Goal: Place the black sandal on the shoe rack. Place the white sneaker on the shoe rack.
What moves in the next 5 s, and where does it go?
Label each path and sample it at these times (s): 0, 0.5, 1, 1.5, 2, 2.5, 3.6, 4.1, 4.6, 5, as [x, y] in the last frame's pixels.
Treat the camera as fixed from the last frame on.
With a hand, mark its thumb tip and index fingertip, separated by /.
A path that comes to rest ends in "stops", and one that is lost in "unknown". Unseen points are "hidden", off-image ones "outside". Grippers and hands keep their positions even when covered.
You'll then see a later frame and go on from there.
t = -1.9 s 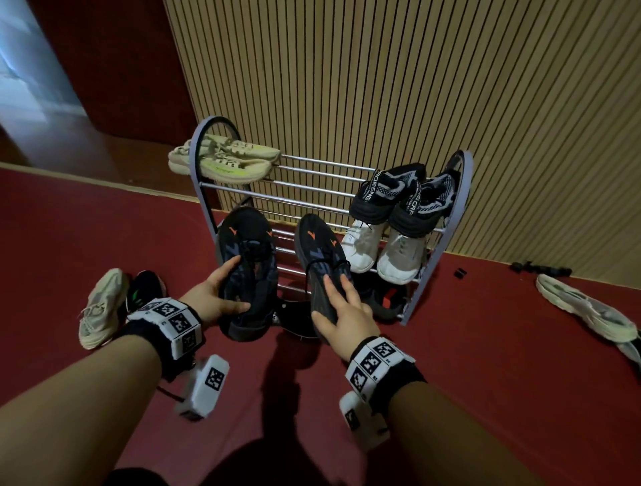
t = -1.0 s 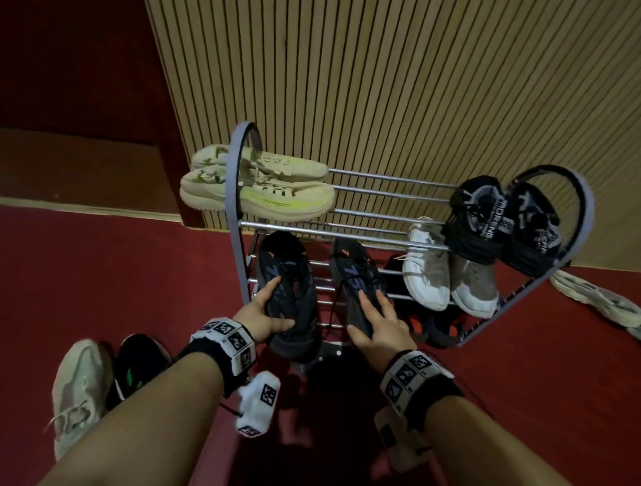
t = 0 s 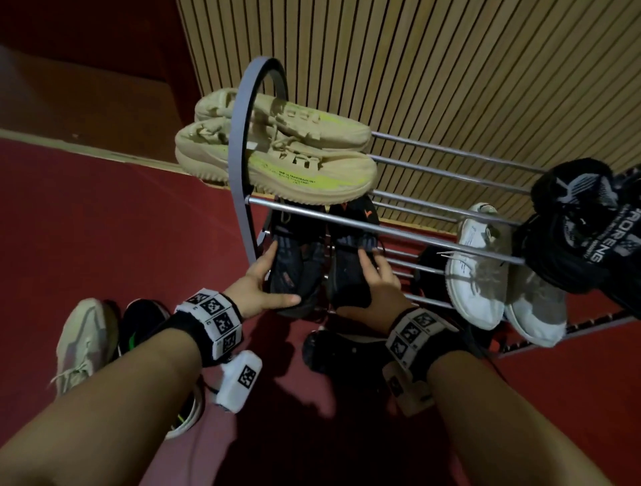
black sandal with orange marks: [297, 259] [295, 251] [294, 243] [294, 243] [294, 243] [294, 243] [294, 243] [294, 243] hidden hidden
white knit sneaker: [343, 353] [343, 353] [351, 349] [338, 356] [278, 339] [292, 363] [491, 448] [630, 450] outside outside
left hand: [300, 299]/[274, 241] [285, 296]/[263, 249] [321, 352]/[308, 339] [331, 351]/[311, 356] [300, 347]/[254, 347] [270, 375]/[254, 306] outside/[502, 446] outside outside outside
right hand: [338, 309]/[361, 249] [331, 303]/[364, 252] [388, 364]/[390, 327] [379, 361]/[379, 349] [318, 404]/[306, 373] [313, 375]/[320, 343] outside outside outside outside

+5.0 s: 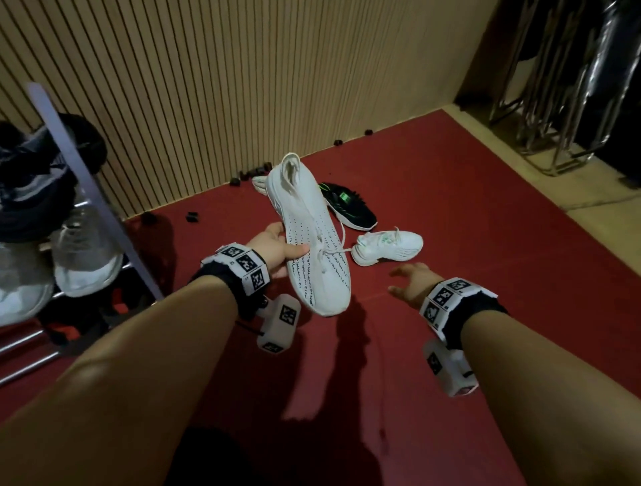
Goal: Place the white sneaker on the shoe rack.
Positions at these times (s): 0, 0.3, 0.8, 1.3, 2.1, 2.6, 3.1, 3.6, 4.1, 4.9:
white knit sneaker: [309, 235] [278, 219] [265, 210] [301, 217] [306, 234] [284, 240] [275, 239] [286, 235] [326, 242] [344, 277]
white knit sneaker: [388, 246] [388, 246] [388, 246] [388, 246] [387, 241] [335, 234] [329, 245] [322, 271] [321, 279] [319, 273]
left hand: [308, 251]/[295, 229] [277, 232]/[270, 216] [265, 223]/[261, 213] [303, 228]/[291, 215] [309, 238]/[292, 230] [288, 247]/[272, 237] [279, 250]/[270, 237] [291, 243]/[278, 233] [328, 246]/[315, 232] [313, 307]/[301, 312]
right hand: [388, 286]/[391, 271] [357, 284]/[359, 273] [336, 255]/[339, 246] [373, 241]/[366, 225] [365, 243]/[369, 236] [307, 234]/[308, 235] [332, 252]/[329, 236] [323, 267]/[335, 279] [336, 244]/[331, 244] [348, 285]/[351, 279]

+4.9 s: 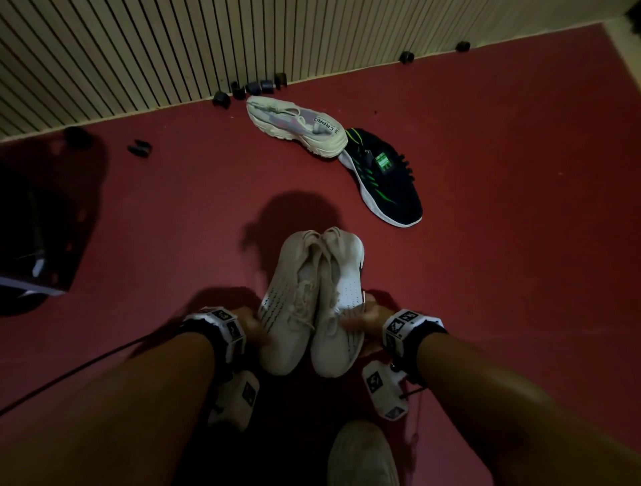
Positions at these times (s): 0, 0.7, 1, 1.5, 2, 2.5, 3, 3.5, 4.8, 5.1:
white knit sneaker: [339, 303] [356, 243] [355, 179] [365, 86] [280, 62] outside hidden hidden hidden outside
white knit sneaker: [290, 303] [305, 244] [277, 161] outside hidden hidden hidden hidden hidden hidden
left hand: [271, 347]/[262, 334] [288, 288]/[280, 230] [266, 224]/[256, 162] [198, 143]/[200, 20] [37, 181]/outside unknown
right hand: [338, 322]/[349, 304] [364, 271]/[375, 226] [347, 218]/[374, 170] [370, 154]/[404, 76] [298, 151]/[322, 40] outside unknown

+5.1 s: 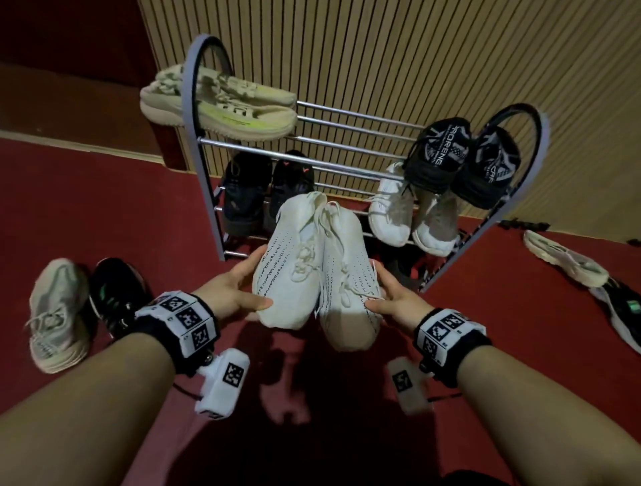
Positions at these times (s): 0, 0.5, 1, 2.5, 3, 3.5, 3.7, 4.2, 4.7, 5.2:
white knit sneaker: [348, 276] [370, 243] [353, 236] [360, 226] [366, 207] [363, 206] [363, 205] [361, 201] stops
white knit sneaker: [291, 261] [327, 230] [316, 222] [322, 207] [330, 196] stops
left hand: [267, 307]/[270, 248] [310, 270]/[306, 224] [294, 261]/[298, 213] [310, 251]/[303, 204] [325, 235]/[311, 200] [322, 236]/[308, 201] [329, 239]/[309, 201] [329, 235]/[308, 197] stops
right hand: [365, 308]/[366, 259] [381, 276]/[384, 240] [362, 265]/[364, 231] [359, 274]/[376, 241] [365, 253]/[385, 232] [358, 249]/[374, 227] [354, 250]/[379, 226] [348, 248]/[379, 221] [357, 237]/[380, 221] [357, 238]/[381, 225]

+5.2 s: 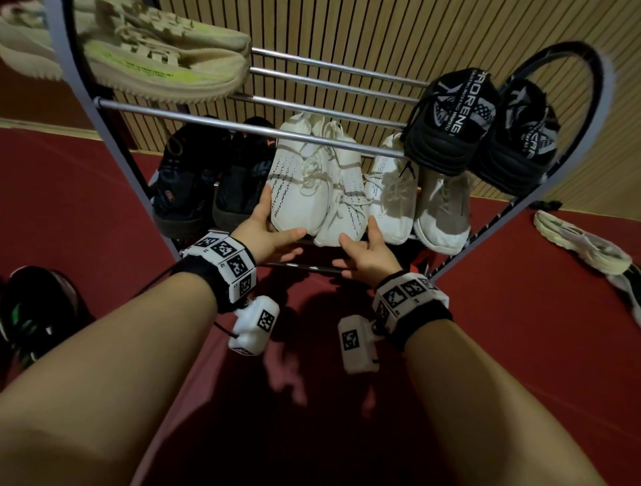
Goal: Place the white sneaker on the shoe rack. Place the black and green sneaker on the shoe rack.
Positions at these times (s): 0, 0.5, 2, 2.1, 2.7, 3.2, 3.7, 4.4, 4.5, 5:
black and green sneaker: [40, 316] [40, 316] [40, 316] [40, 316] [65, 335] [109, 385] [150, 348] [257, 347] [286, 343] [516, 364]
left hand: [304, 232]/[271, 184] [254, 256]/[218, 226] [118, 365]/[85, 315] [110, 360]/[88, 315] [95, 382]/[101, 339] [88, 448]/[140, 385] [66, 409]/[71, 304] [234, 400]/[251, 264] [270, 398]/[280, 263] [525, 416]/[491, 271]
right hand: [341, 235]/[373, 215] [304, 282]/[331, 251] [146, 351]/[179, 308] [152, 353]/[184, 309] [130, 341]/[164, 322] [147, 351]/[155, 366] [154, 352]/[169, 306] [287, 355]/[309, 280] [310, 353]/[337, 275] [537, 364]/[565, 274]

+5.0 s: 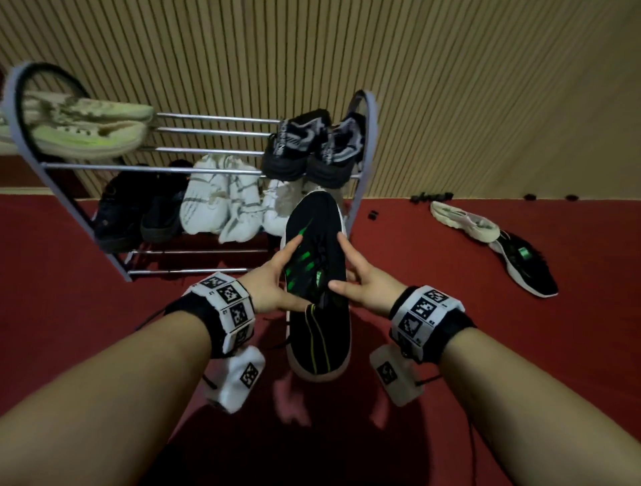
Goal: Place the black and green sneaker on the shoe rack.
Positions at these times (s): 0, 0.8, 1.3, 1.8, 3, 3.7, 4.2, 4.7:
black and green sneaker: [317, 286] [456, 224] [454, 234] [465, 247] [491, 262] [458, 274] [471, 271] [441, 276]
black and green sneaker: [525, 264] [525, 264] [525, 264] [525, 264] [519, 262] [533, 283] [530, 286] [490, 300]
left hand: [311, 310]/[301, 234] [455, 244]/[451, 193] [459, 253]/[452, 213] [458, 261]/[447, 227] [491, 270]/[474, 243] [459, 283]/[441, 251] [471, 280]/[456, 249] [444, 285]/[430, 254]
right hand: [325, 283]/[338, 228] [460, 236]/[479, 197] [467, 248]/[493, 217] [486, 256]/[504, 239] [518, 291]/[542, 279] [500, 308]/[502, 281] [516, 313]/[491, 277] [459, 303]/[462, 272]

